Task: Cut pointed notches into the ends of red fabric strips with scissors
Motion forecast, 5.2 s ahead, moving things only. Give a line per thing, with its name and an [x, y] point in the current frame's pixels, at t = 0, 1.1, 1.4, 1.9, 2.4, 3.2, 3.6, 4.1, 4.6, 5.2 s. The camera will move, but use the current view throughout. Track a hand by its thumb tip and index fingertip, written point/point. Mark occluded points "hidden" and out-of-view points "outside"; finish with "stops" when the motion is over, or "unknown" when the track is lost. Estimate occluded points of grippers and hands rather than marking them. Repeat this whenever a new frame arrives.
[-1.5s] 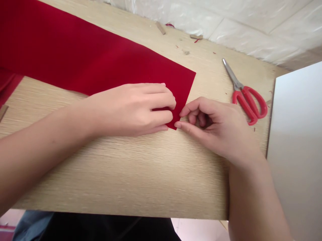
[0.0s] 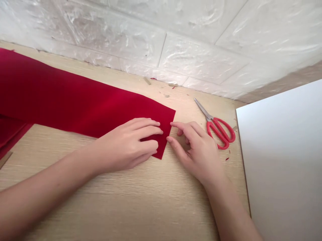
long red fabric strip: [83, 104] [92, 81] [95, 86] [113, 84] [119, 82] [106, 86] [106, 86] [111, 82] stops
left hand: [153, 147]/[146, 153] [168, 113]/[163, 114] [189, 100]/[184, 101] [194, 89]/[188, 96] [193, 89]/[187, 97] [197, 90]/[194, 94] [197, 89]/[197, 92] [206, 87]/[208, 92] [204, 87]/[203, 94] [205, 87]/[206, 92]
right hand: [169, 136]/[169, 126] [181, 125]/[178, 118] [195, 96]/[187, 102] [197, 90]/[192, 99] [197, 91]/[192, 101] [200, 91]/[192, 98] [203, 90]/[193, 99] [215, 85]/[199, 99] [210, 87]/[197, 102] [208, 89]/[200, 101]

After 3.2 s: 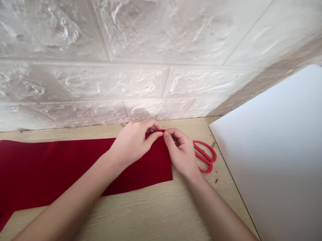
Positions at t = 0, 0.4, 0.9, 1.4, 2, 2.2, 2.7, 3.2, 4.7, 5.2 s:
left hand: [160, 132]/[161, 133] [160, 131]/[163, 131] [164, 133]/[169, 133] [163, 132]/[166, 136] stops
right hand: [163, 132]/[160, 138] [165, 132]/[161, 139] [170, 130]/[165, 140] [167, 132]/[163, 142] [166, 134]/[165, 143] [164, 135]/[164, 142] [162, 138]/[162, 141] [164, 135]/[164, 140] [164, 135]/[162, 138] [162, 137]/[162, 140]

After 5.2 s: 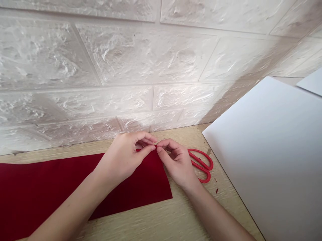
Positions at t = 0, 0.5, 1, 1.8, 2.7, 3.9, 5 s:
long red fabric strip: [63, 183] [63, 184] [63, 184] [64, 182] [66, 182] [55, 172] [39, 179]
left hand: [153, 145]/[158, 145] [154, 146]/[157, 148] [154, 145]/[158, 148] [154, 146]/[158, 147] [154, 143]/[155, 150] [133, 125]/[135, 127] [124, 120]/[128, 121]
right hand: [154, 147]/[155, 150] [155, 148]/[154, 149] [155, 147]/[153, 150] [156, 146]/[153, 150] [155, 148]/[154, 150] [147, 152]/[152, 159] [146, 154]/[155, 157]

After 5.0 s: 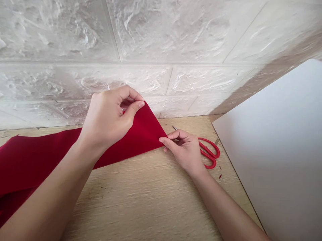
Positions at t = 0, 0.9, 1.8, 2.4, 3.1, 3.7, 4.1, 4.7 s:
long red fabric strip: [68, 147] [58, 149] [52, 154] [55, 150] [56, 150] [82, 153] [95, 153] [103, 150]
left hand: [140, 102]/[143, 104] [131, 97]/[135, 98] [133, 100]/[139, 104] [132, 100]/[138, 104] [131, 100]/[137, 105] [148, 114]/[151, 117] [163, 128]/[163, 130] [172, 129]/[175, 132]
right hand: [158, 137]/[166, 142] [162, 136]/[164, 134] [161, 140]/[161, 145] [161, 139]/[161, 145] [163, 139]/[160, 144] [172, 154]/[175, 166] [180, 168]/[186, 183] [185, 170]/[192, 185]

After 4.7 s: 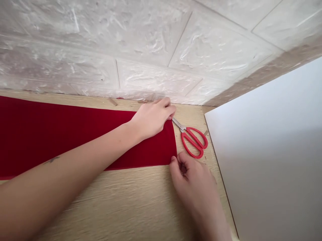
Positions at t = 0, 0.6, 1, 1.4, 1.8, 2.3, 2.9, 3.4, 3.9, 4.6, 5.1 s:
long red fabric strip: [70, 131] [70, 130] [74, 129] [73, 127] [74, 127] [73, 127] [73, 128] [61, 142] [59, 145] [65, 144] [68, 145]
left hand: [165, 114]/[167, 118] [166, 114]/[169, 118] [166, 114]/[168, 118] [166, 114]/[168, 118] [167, 115]/[169, 117] [168, 115]/[169, 117] [169, 115]/[169, 115] [159, 172]/[167, 143] [151, 166]/[159, 155] [148, 161]/[154, 159] [150, 162]/[155, 160]
right hand: [174, 158]/[180, 174] [162, 135]/[169, 121] [164, 144]/[170, 130] [162, 148]/[169, 121] [162, 149]/[162, 127] [172, 144]/[164, 133] [169, 148]/[165, 133] [171, 148]/[165, 134] [173, 151]/[166, 141] [175, 149]/[165, 143] [180, 151]/[169, 148]

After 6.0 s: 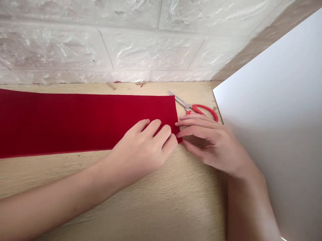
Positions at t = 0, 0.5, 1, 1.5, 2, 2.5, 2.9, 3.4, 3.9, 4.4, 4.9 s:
long red fabric strip: [73, 123] [73, 123] [78, 123] [78, 123] [80, 121] [82, 121] [80, 120] [77, 119] [66, 122] [70, 123] [75, 121]
left hand: [162, 139]/[166, 138] [158, 136]/[161, 140] [153, 138]/[158, 142] [155, 139]/[159, 143] [156, 139]/[160, 141] [156, 141]/[160, 142] [153, 143]/[158, 145] [163, 151]/[163, 142] [170, 154]/[159, 146] [167, 153]/[159, 146] [167, 123]/[160, 98]
right hand: [184, 138]/[174, 140] [185, 137]/[178, 143] [186, 137]/[179, 143] [187, 137]/[178, 141] [186, 137]/[179, 141] [188, 136]/[179, 141] [185, 138]/[180, 143] [170, 132]/[172, 120] [168, 115]/[171, 101] [164, 107]/[171, 96] [167, 110]/[167, 93]

